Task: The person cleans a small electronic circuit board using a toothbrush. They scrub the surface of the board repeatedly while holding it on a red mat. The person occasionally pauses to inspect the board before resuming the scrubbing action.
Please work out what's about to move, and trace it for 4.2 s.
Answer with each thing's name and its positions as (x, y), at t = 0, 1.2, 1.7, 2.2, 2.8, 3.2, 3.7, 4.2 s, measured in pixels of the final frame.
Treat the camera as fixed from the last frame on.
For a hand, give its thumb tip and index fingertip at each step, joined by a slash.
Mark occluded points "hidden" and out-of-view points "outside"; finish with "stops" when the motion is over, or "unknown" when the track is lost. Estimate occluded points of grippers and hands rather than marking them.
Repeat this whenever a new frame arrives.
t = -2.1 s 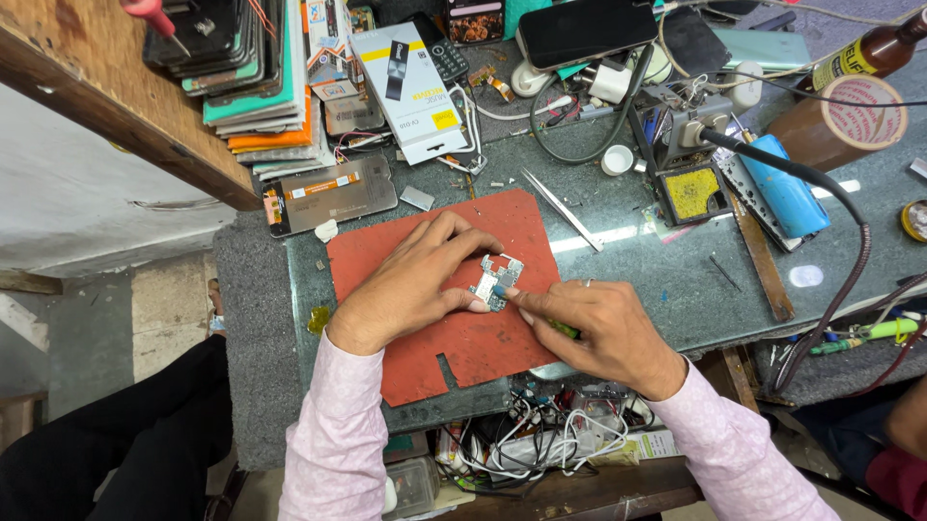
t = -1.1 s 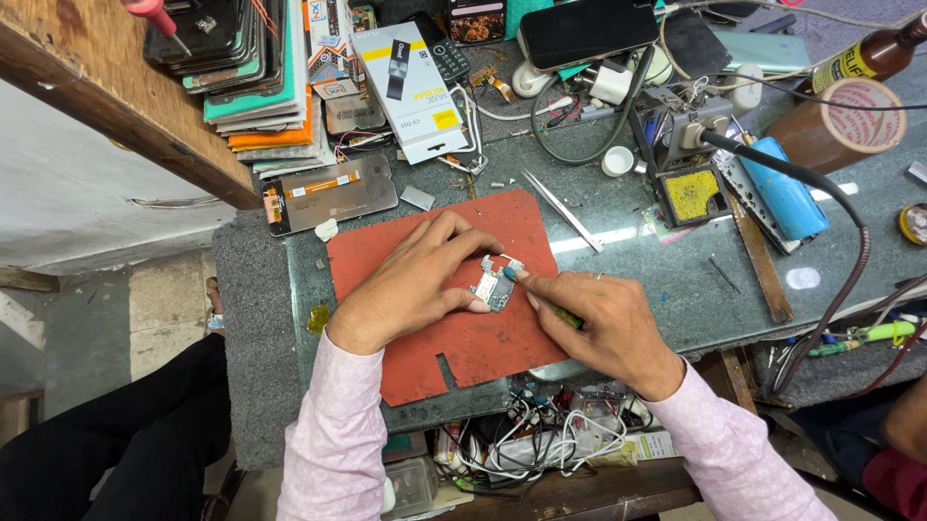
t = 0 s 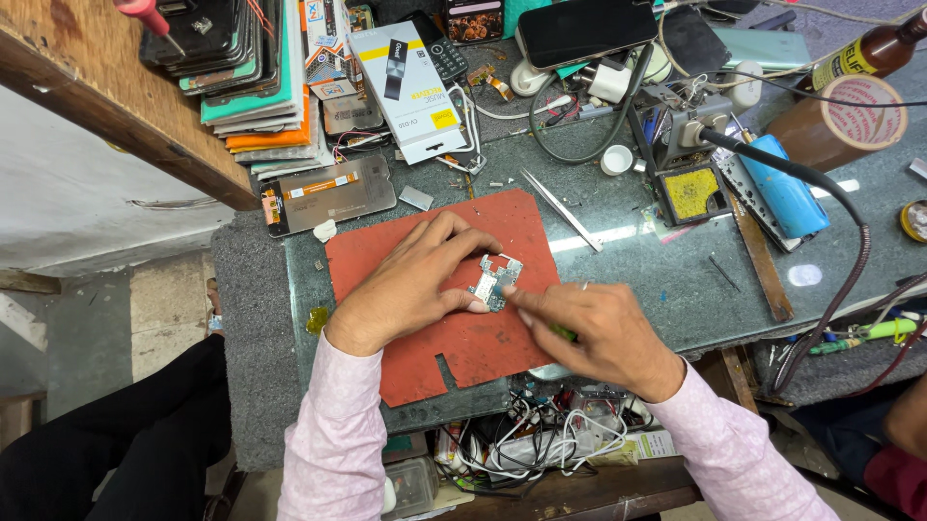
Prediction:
green and blue toothbrush: (552, 324) hidden (544, 311) (536, 310) (548, 315) (549, 308) (541, 306) (545, 322)
left hand: (480, 313)/(493, 248) (601, 405)/(612, 377) outside outside (521, 349)/(526, 293) (477, 321)/(477, 253) (494, 322)/(458, 261) (493, 317)/(458, 262)
right hand: (535, 316)/(510, 284) (533, 327)/(521, 293) (526, 308)/(514, 281) (518, 306)/(505, 282) (528, 313)/(519, 285) (529, 299)/(516, 266) (522, 299)/(508, 265) (522, 311)/(498, 275)

